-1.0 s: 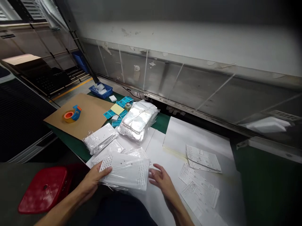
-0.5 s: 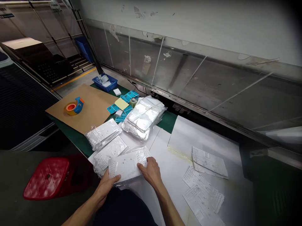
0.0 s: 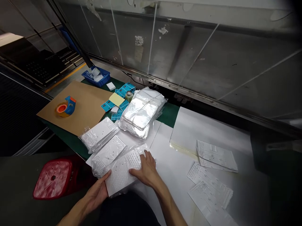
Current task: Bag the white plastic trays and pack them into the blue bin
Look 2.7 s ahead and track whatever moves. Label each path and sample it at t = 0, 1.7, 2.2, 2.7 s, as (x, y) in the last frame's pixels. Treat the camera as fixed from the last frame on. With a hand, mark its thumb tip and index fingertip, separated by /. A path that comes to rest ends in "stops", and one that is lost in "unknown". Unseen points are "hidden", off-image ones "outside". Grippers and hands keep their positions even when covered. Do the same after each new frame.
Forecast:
stack of bagged white trays: (126, 171) (103, 160) outside hidden
left hand: (111, 171)/(115, 167) (86, 161)/(88, 159) unknown

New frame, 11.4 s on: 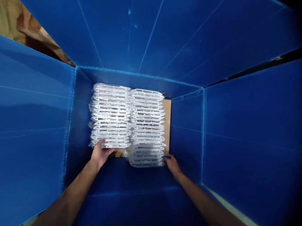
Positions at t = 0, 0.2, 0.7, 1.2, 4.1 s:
stack of bagged white trays: (111, 137) (111, 137) (111, 137) (112, 137) (111, 149)
left hand: (106, 140)/(107, 138) (106, 139)/(108, 138) (106, 139)/(108, 138) (105, 138)/(107, 137) (111, 160)/(110, 144)
right hand: (164, 155)/(165, 154) (163, 155)/(163, 155) (164, 151)/(163, 152) (160, 149)/(159, 147) (125, 148)/(120, 146)

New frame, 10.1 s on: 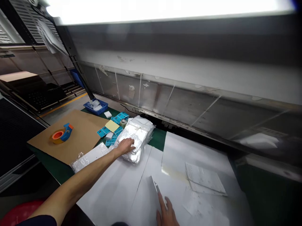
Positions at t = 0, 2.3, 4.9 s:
white plastic tray: hidden (163, 186) (114, 216)
clear plastic bag: (132, 138) (152, 171) (117, 224)
left hand: (135, 147)/(133, 144) (146, 154)/(144, 159) outside

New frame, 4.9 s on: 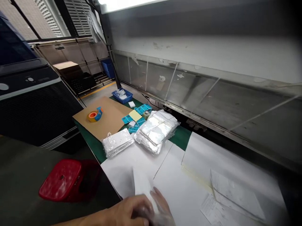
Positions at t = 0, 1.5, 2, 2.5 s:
white plastic tray: (144, 188) hidden hidden (146, 163)
clear plastic bag: (147, 196) hidden hidden (146, 163)
white plastic tray: hidden hidden outside (181, 212)

